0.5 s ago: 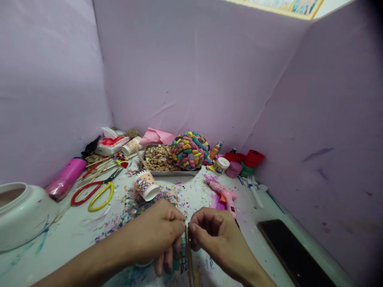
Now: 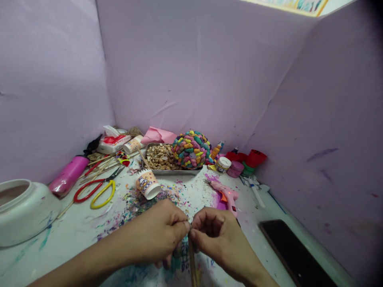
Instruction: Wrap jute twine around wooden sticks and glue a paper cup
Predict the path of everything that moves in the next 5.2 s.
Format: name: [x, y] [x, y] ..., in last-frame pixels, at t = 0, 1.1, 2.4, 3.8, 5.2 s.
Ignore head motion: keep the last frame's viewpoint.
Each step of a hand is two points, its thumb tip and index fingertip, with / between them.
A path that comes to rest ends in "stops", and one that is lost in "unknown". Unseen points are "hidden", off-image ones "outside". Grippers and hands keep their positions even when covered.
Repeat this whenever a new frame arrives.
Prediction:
wooden stick: [193, 263] [196, 263] [196, 261] [215, 261] [191, 237]
left hand: [192, 225]/[180, 248] [191, 225]/[183, 246] [192, 225]/[183, 246] [230, 255]/[225, 262] [195, 203]/[185, 213]
right hand: [190, 236]/[192, 234] [192, 236]/[196, 231] [195, 228]/[193, 236] [209, 215]/[208, 215] [199, 211]/[191, 231]

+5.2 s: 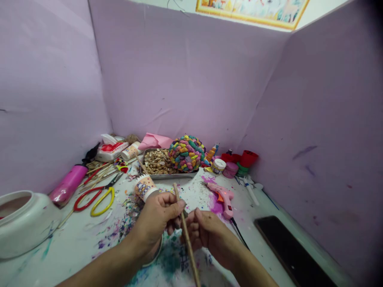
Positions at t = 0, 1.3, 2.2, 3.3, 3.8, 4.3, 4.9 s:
wooden stick: [187, 235] [216, 238] [216, 242] [200, 238] [196, 243] [211, 232] [190, 233]
thin roll of white tape: [145, 243] [166, 210] [176, 214] hidden [91, 196] stops
left hand: [190, 203]/[181, 213] [163, 228]/[163, 235] [179, 227]/[176, 239] unknown
right hand: [194, 210]/[187, 230] [191, 219]/[193, 209] [191, 217]/[190, 212] [178, 212]/[183, 218] [178, 220]/[181, 223] [203, 198]/[188, 194] [185, 220]/[177, 231]

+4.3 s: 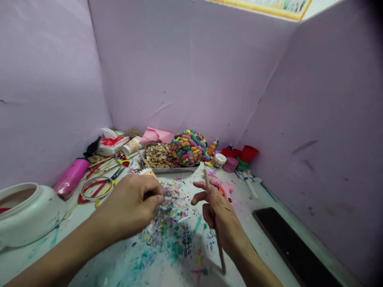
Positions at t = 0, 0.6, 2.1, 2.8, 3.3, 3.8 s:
wooden stick: [214, 221] [195, 221] [195, 217] [190, 229] [185, 226] [181, 227]
left hand: [163, 197]/[160, 206] [166, 191]/[153, 206] [189, 196]/[178, 214] [171, 188]/[173, 190] [185, 195]/[184, 211] [190, 196]/[187, 214]
right hand: [206, 189]/[192, 186] [190, 209]/[182, 220] [190, 209]/[182, 217] [192, 221]/[175, 229] unknown

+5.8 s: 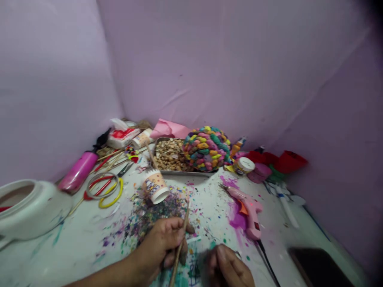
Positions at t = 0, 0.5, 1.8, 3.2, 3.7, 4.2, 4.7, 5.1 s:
wooden stick: [180, 247] [183, 247] [191, 269] stops
left hand: [190, 227]/[192, 233] [192, 237]/[198, 251] [208, 262]/[205, 270] [208, 262]/[201, 271] [207, 262]/[200, 270] [208, 261]/[200, 271] [209, 263]/[205, 271] [210, 263]/[206, 269]

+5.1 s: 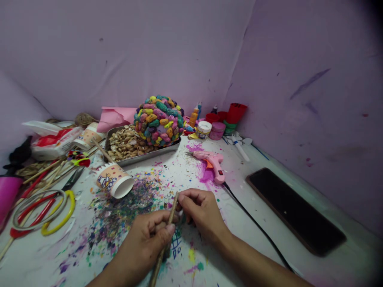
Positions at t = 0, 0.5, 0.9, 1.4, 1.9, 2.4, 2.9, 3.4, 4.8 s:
wooden stick: [165, 240] [164, 240] [164, 241] [163, 242] [158, 240] [158, 240] [157, 245] [160, 239] [156, 249]
left hand: [180, 225]/[181, 232] [178, 225]/[179, 234] [179, 229]/[174, 232] [180, 230]/[171, 234] [168, 218]/[168, 236] [169, 217]/[168, 198] [168, 216]/[171, 202] [171, 219]/[174, 204] [170, 215]/[172, 202]
right hand: [180, 197]/[175, 207] [180, 196]/[174, 207] [177, 196]/[172, 209] [179, 196]/[171, 199] [175, 200]/[169, 200] [170, 203]/[171, 207] [171, 202]/[169, 209] [171, 206]/[172, 210] [176, 206]/[175, 210]

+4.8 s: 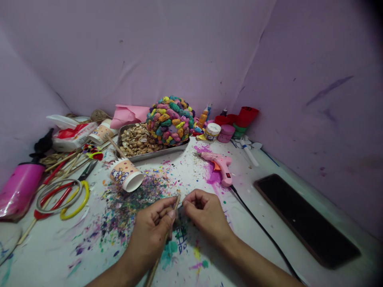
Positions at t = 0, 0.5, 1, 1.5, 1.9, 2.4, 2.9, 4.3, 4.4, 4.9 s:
left hand: [179, 212]/[180, 200] [180, 213]/[180, 202] [180, 216]/[184, 203] [179, 212]/[182, 203] [180, 201]/[179, 209] [176, 206]/[178, 212] [175, 208]/[175, 213] [176, 208]/[178, 214] stops

